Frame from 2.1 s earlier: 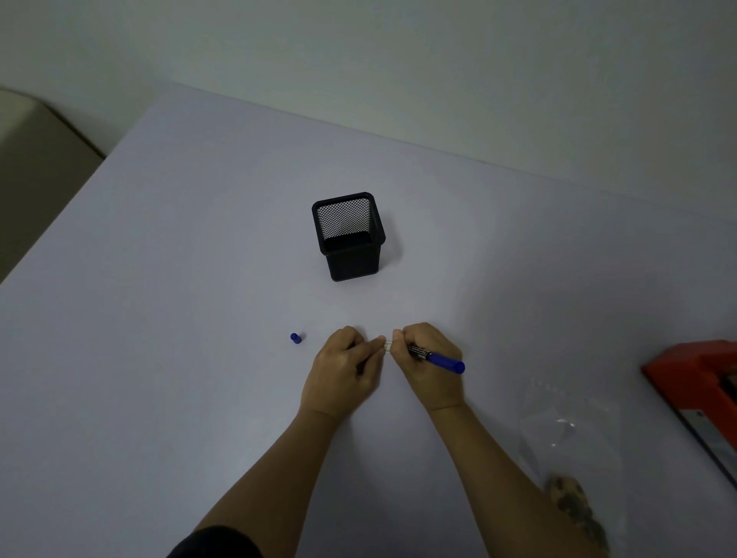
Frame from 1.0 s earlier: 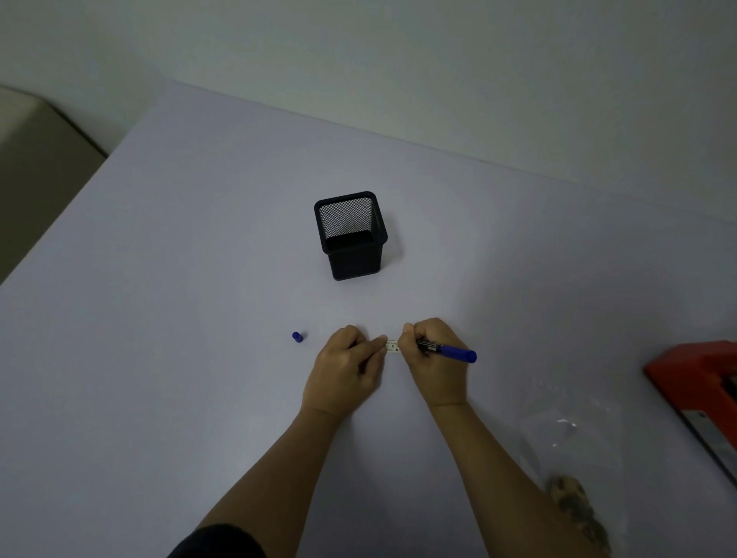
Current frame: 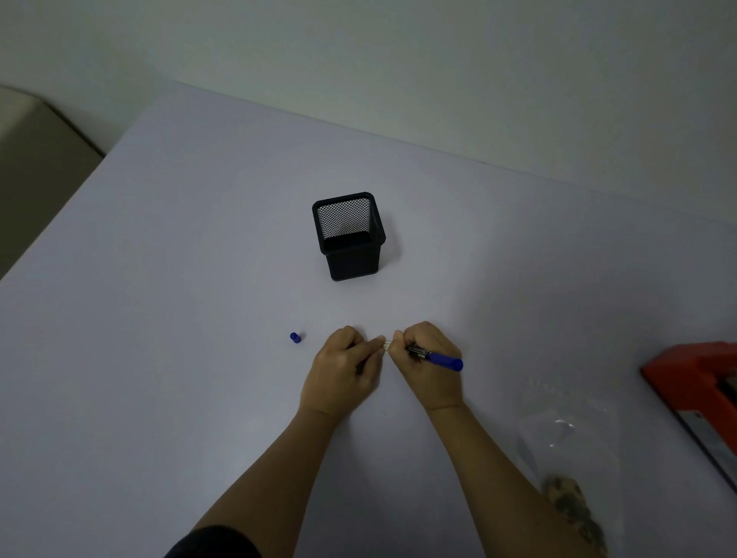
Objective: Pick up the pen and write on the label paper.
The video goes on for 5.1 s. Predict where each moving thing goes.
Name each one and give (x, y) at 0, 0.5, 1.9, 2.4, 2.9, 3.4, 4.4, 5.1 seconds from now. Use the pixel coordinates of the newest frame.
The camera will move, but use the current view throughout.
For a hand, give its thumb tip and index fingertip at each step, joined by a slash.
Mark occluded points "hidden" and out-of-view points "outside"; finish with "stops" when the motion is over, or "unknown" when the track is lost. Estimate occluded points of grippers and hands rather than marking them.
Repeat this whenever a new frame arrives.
blue marker pen: (428, 356) (428, 356) (428, 356) (430, 355) (446, 347) (505, 365) (490, 319) (487, 332)
small blue pen cap: (296, 337) (296, 337) (296, 337) (296, 337) (296, 337) (296, 337) (365, 332) (391, 357)
left hand: (381, 347)/(379, 342) (380, 347)/(379, 340) (381, 346)/(380, 341) (381, 347)/(379, 342) (381, 346)/(381, 338) (381, 346)/(380, 343) (351, 338)/(372, 330) (369, 348)/(400, 369)
right hand: (401, 332)/(408, 352) (399, 332)/(408, 352) (401, 330)/(408, 352) (402, 331)/(409, 353) (414, 322)/(418, 345) (477, 332)/(459, 360) (475, 291)/(464, 318) (461, 306)/(457, 335)

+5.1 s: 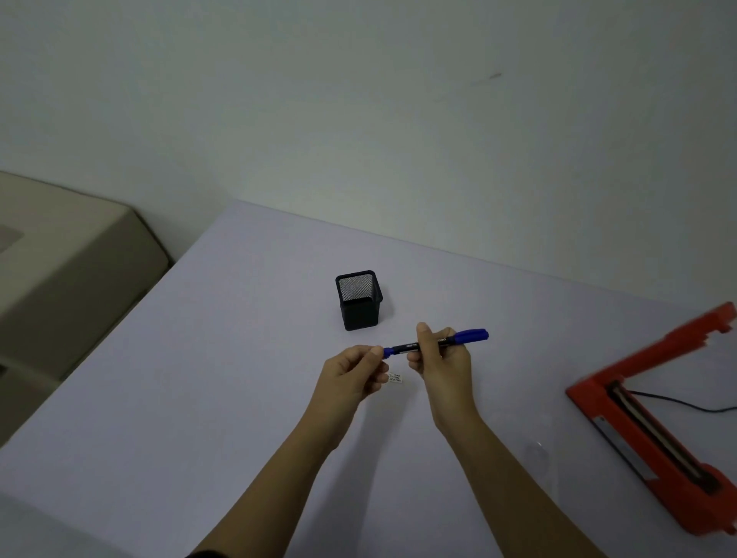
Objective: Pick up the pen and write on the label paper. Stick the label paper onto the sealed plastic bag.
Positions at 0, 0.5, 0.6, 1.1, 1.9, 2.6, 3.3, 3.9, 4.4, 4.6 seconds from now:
blue marker pen: (438, 343) (416, 332) (406, 322) (362, 284) (363, 290) stops
small white written label: (394, 377) (394, 377) (394, 377) (394, 377) (394, 377) (397, 376) (481, 398) (500, 414) (498, 406) (497, 406)
left hand: (375, 347)/(391, 358) (364, 339)/(364, 375) (361, 331)/(358, 363) (340, 301)/(341, 295) (374, 372)/(375, 359) (384, 374)/(386, 374) (460, 401)/(468, 379) (467, 408)/(481, 400) (457, 398)/(474, 389) (465, 394)/(473, 387)
right hand: (421, 326)/(419, 340) (397, 313)/(399, 326) (414, 292)/(408, 300) (363, 262)/(367, 261) (402, 374)/(408, 360) (408, 374)/(407, 372) (473, 402)/(476, 393) (491, 413)/(494, 395) (486, 408)/(491, 397) (484, 407)/(490, 396)

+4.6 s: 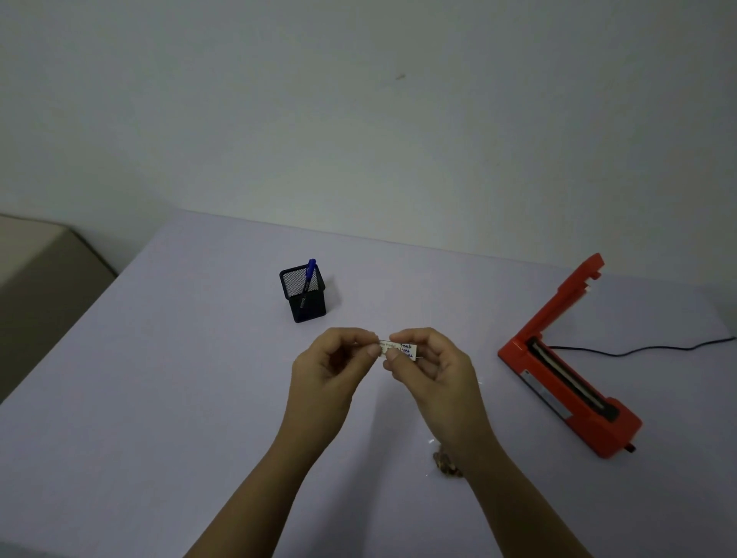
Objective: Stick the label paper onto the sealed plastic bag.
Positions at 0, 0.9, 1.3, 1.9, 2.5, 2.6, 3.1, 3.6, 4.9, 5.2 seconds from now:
small white written label: (398, 351) (391, 364) (364, 334) (254, 364) (404, 353) (436, 367) (459, 398) stops
white label backing strip: hidden hidden (387, 334) (311, 360) stops
left hand: (373, 346)/(378, 339) (383, 338)/(386, 342) (345, 329)/(352, 328) (235, 368)/(240, 361) (392, 353)/(396, 349) (422, 362)/(426, 360) (447, 392)/(448, 390) (449, 394)/(450, 393) (445, 411)/(449, 394) (445, 415)/(450, 394)
right hand: (387, 354)/(389, 342) (388, 342)/(372, 334) (396, 333)/(395, 334) (323, 355)/(326, 354) (422, 353)/(417, 354) (449, 369)/(445, 366) (469, 401)/(468, 401) (471, 403)/(473, 405) (482, 425)/(471, 398) (484, 426)/(472, 401)

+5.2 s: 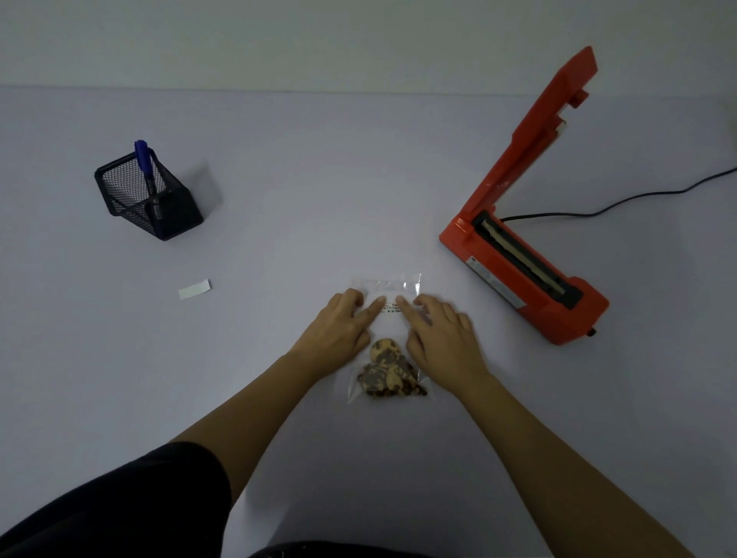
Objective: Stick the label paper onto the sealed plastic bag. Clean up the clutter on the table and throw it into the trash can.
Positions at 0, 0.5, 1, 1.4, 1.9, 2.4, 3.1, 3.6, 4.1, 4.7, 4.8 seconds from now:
small white written label: (389, 307) (387, 308) (385, 302) (333, 171) (327, 117) stops
clear plastic bag of snacks: (388, 344) (388, 344) (386, 340) (337, 205) (328, 146) stops
black mesh pen holder: (150, 194) (150, 194) (150, 194) (150, 194) (150, 194) (150, 194) (242, 102) (257, 77) (251, 83) stops
left hand: (369, 327)/(376, 299) (366, 322)/(369, 286) (364, 352)/(342, 329) (306, 219)/(291, 195) (299, 153)/(289, 134) (197, 145)/(148, 105) (266, 105)/(206, 66) (279, 83)/(223, 39) (248, 136)/(201, 104) (192, 299)/(193, 294) (190, 296)/(192, 294)
right hand: (415, 333)/(404, 302) (412, 331)/(405, 291) (395, 377)/(428, 335) (340, 235)/(367, 197) (329, 171)/(355, 141) (328, 167)/(359, 141) (342, 179)/(367, 156) (337, 177)/(365, 155) (336, 190)/(376, 168) (238, 312)/(274, 284) (236, 319)/(272, 289)

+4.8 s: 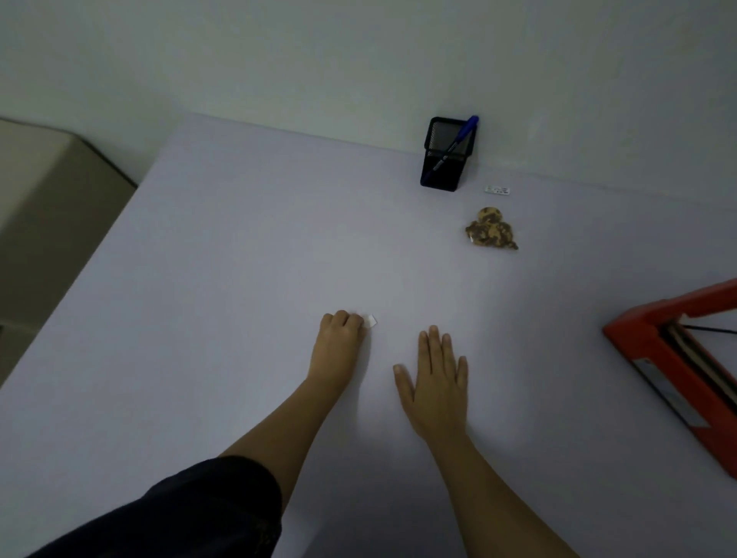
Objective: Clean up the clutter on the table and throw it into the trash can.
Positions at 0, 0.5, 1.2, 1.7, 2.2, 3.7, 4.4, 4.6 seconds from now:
white label backing strip: (368, 321) (356, 332) outside outside hidden hidden hidden hidden
red heat sealer: (685, 368) (685, 368) (685, 368) (685, 368) (685, 368) (685, 368) (702, 346) (709, 312)
left hand: (358, 327)/(356, 324) (346, 337)/(346, 334) outside outside (216, 522)/(217, 519) (498, 509)/(486, 514) (675, 311)/(686, 283) (686, 291)/(710, 263)
right hand: (403, 361)/(428, 338) (380, 415)/(406, 381) outside (242, 519)/(258, 494) (273, 492)/(277, 478) outside outside outside

